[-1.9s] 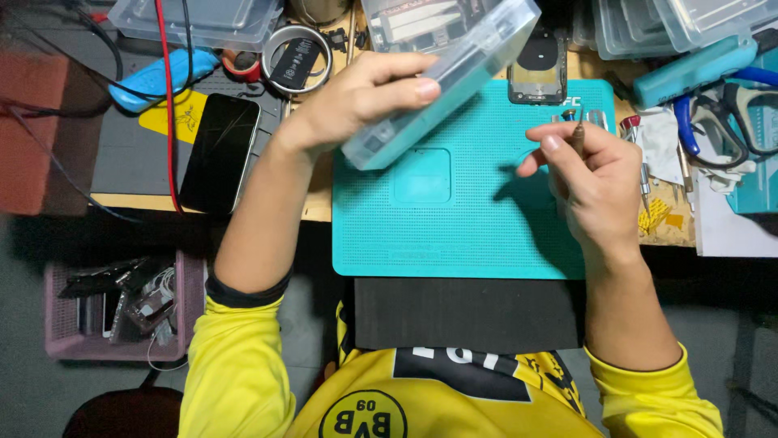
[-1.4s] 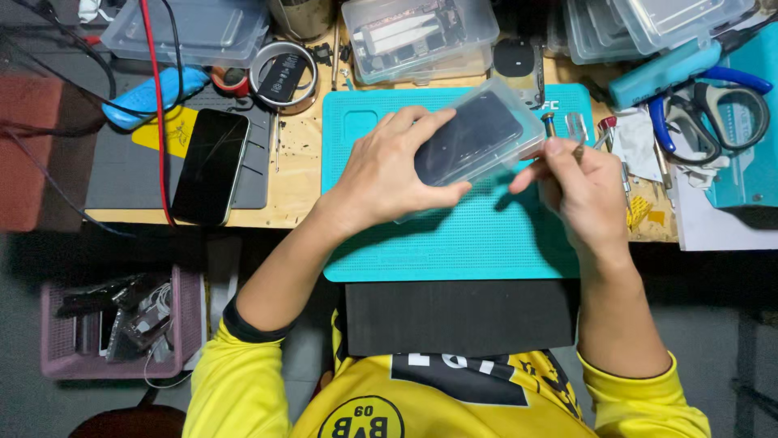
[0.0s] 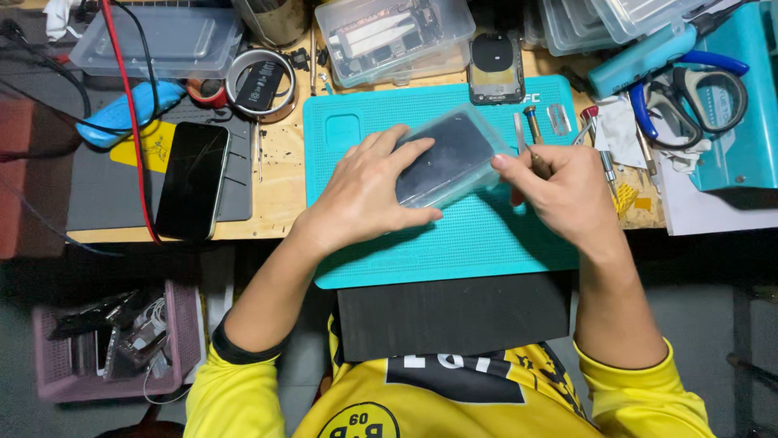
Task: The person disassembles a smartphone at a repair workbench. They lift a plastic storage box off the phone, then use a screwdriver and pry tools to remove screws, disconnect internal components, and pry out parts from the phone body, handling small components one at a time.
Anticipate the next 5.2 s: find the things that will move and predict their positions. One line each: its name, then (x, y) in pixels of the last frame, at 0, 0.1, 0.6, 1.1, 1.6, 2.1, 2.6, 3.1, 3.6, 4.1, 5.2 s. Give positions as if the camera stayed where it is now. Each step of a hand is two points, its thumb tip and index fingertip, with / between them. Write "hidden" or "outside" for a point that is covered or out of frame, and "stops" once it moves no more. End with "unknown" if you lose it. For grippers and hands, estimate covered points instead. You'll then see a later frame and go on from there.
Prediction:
clear plastic hinged storage box: (440, 164) (440, 165) (432, 146) (431, 170) (422, 180) (423, 175) (423, 160) stops
gold precision screwdriver: (539, 164) (538, 162) (429, 196) (399, 234) (405, 241) (409, 115) (530, 113) (554, 145) (546, 158) (543, 161) (526, 150)
phone display panel: (442, 162) (442, 164) (432, 146) (441, 161) (425, 179) (425, 179) (432, 179) (436, 180) (447, 165) (443, 142) (411, 94)
left hand: (431, 220)/(428, 140) (432, 218)/(430, 139) (387, 193)/(393, 133) (371, 218)/(390, 137) (369, 239)/(393, 143) (360, 224)/(330, 119) (418, 215)/(426, 156) (405, 213)/(420, 164) (410, 185)/(405, 177) (406, 141)/(402, 133) (363, 79)/(367, 71)
right hand: (500, 162)/(509, 184) (500, 165)/(507, 177) (417, 203)/(409, 158) (399, 217)/(368, 183) (396, 222)/(387, 193) (415, 90)/(406, 71) (503, 85)/(493, 72) (523, 128)/(518, 126) (522, 143)/(514, 134) (516, 149)/(512, 139) (504, 148)/(508, 127)

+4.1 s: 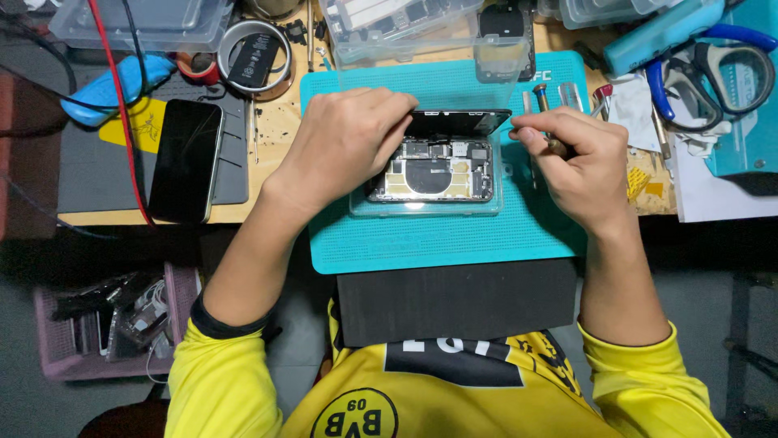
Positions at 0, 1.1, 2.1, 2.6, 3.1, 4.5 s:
gold precision screwdriver: (551, 144) (533, 132) (538, 103) (563, 122) (579, 111) (552, 111)
phone display panel: (447, 123) (412, 72) (420, 88) stops
phone body with exposed internals: (430, 170) (430, 170) (432, 167) (431, 165) (442, 154) (457, 80)
left hand: (409, 121)/(404, 113) (363, 55)/(368, 45) (424, 163)/(422, 124) (419, 204)/(417, 141) (420, 179)/(413, 156) (404, 129)/(354, 24)
right hand: (523, 130)/(519, 120) (510, 130)/(515, 107) (533, 112)/(532, 84) (575, 103)/(563, 79) (594, 104)/(573, 75) (516, 112)/(520, 87)

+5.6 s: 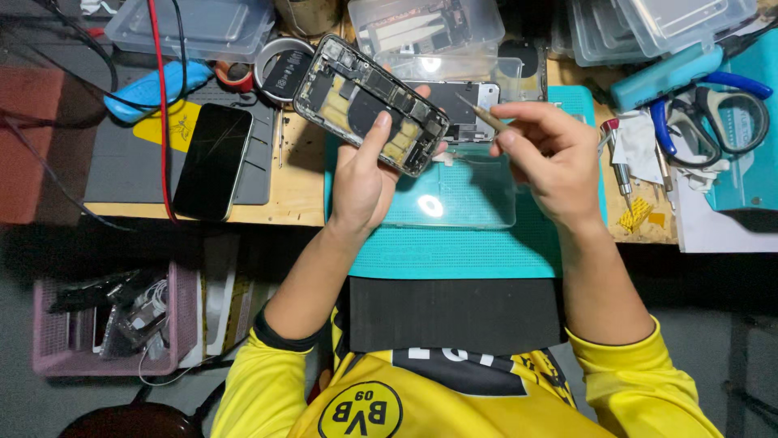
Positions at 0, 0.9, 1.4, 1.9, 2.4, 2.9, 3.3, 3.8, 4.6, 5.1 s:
gold precision screwdriver: (491, 120) (490, 147) (486, 152) (483, 158) (474, 164) (478, 155) (478, 157) (481, 162) (516, 121) (470, 122)
phone body with exposed internals: (371, 106) (392, 111) (429, 128) (430, 145) (417, 152) (410, 144) (406, 143) (401, 141) (432, 172) (406, 185)
left hand: (387, 115)/(390, 70) (426, 145)/(434, 103) (427, 153)/(430, 106) (428, 162)/(428, 113) (421, 165)/(423, 121) (424, 165)/(433, 139) (423, 164)/(434, 134) (422, 166)/(436, 144) (439, 196)/(427, 120) (387, 218)/(349, 146)
right hand: (505, 137)/(498, 114) (481, 144)/(478, 128) (475, 150)/(473, 136) (464, 162)/(467, 147) (463, 160)/(458, 154) (463, 159)/(460, 147) (469, 156)/(460, 142) (467, 168)/(465, 145) (481, 133)/(501, 112) (451, 142)/(470, 89)

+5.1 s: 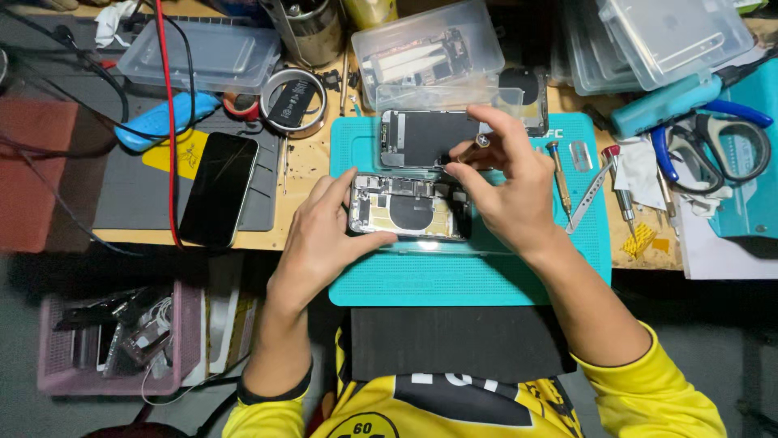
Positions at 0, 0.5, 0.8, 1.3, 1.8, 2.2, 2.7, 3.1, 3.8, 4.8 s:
gold precision screwdriver: (472, 147) (459, 155) (465, 153) (462, 155) (463, 155) (468, 155) (513, 165) (527, 160) (513, 174) (516, 181)
left hand: (390, 240)/(352, 169) (454, 238)/(433, 159) (455, 239)/(432, 162) (457, 238)/(434, 164) (454, 234)/(433, 162) (454, 227)/(430, 162) (452, 226)/(435, 170) (450, 226)/(440, 176) (447, 226)/(442, 194) (447, 226)/(442, 194)
right hand: (453, 166)/(472, 116) (450, 176)/(464, 123) (453, 166)/(469, 114) (453, 172)/(462, 120) (451, 176)/(468, 116) (452, 172)/(476, 110) (490, 179)/(537, 120) (506, 172)/(551, 124) (497, 183)/(530, 141) (499, 188)/(530, 143)

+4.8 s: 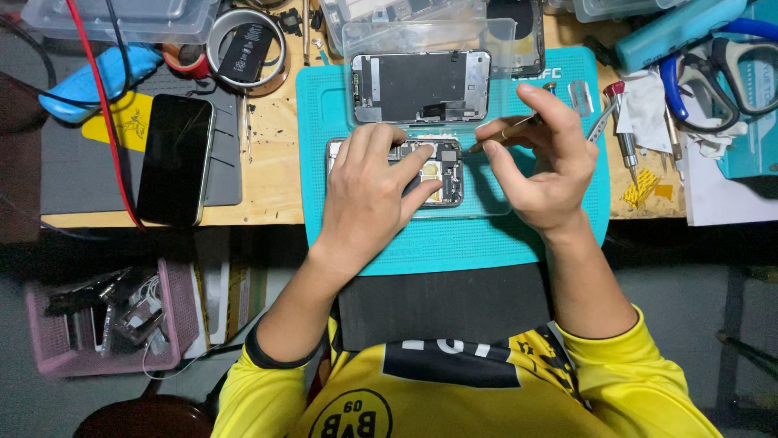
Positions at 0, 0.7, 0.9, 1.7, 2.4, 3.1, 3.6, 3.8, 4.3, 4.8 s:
gold precision screwdriver: (508, 131) (491, 146) (492, 143) (542, 126) (543, 154) stops
silver metal tweezers: (601, 125) (601, 125) (601, 125) (601, 125) (588, 140) (578, 152) (634, 97) (612, 117) (505, 161) (491, 172)
left hand: (434, 186)/(427, 151) (436, 187)/(428, 151) (436, 185)/(427, 149) (432, 179)/(421, 143) (419, 163)/(431, 147) (433, 166)/(437, 139) stops
right hand: (489, 140)/(523, 86) (480, 153)/(502, 105) (482, 152)/(506, 103) (511, 141)/(524, 109) (558, 124)/(570, 104) (575, 126)/(600, 106) (616, 99)/(633, 67) (585, 109)/(624, 58) (493, 172)/(497, 141) (482, 176)/(479, 157)

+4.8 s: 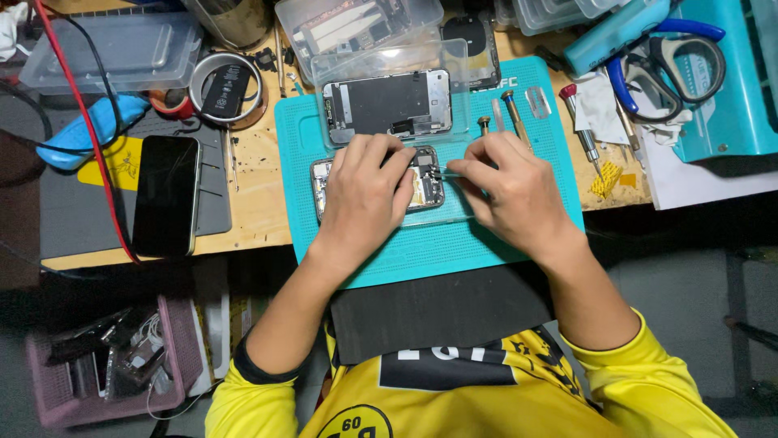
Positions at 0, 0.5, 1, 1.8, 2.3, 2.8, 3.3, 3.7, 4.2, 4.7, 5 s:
silver metal tweezers: (459, 176) (453, 176) (454, 181) (452, 178) (463, 163) (506, 158) (547, 116) (539, 124) (533, 122) hidden hidden
small black phone component: (425, 159) (425, 159) (425, 159) (426, 160) (432, 158) (459, 162) stops
left hand: (412, 175)/(412, 153) (412, 172)/(411, 152) (405, 178)/(412, 151) (401, 174)/(410, 142) (403, 174)/(410, 144) (401, 167)/(406, 136) (358, 183)/(350, 144) (367, 219)/(342, 144) (361, 223)/(342, 144) (376, 221)/(359, 141) (387, 217)/(368, 138)
right hand: (461, 183)/(454, 166) (459, 182)/(451, 168) (460, 187)/(454, 173) (461, 184)/(455, 172) (474, 168)/(472, 159) (507, 166)/(511, 149) (546, 130)/(556, 117) (533, 136)/(547, 125) (531, 139)/(549, 123) (489, 133)/(502, 133) (498, 109)/(502, 107)

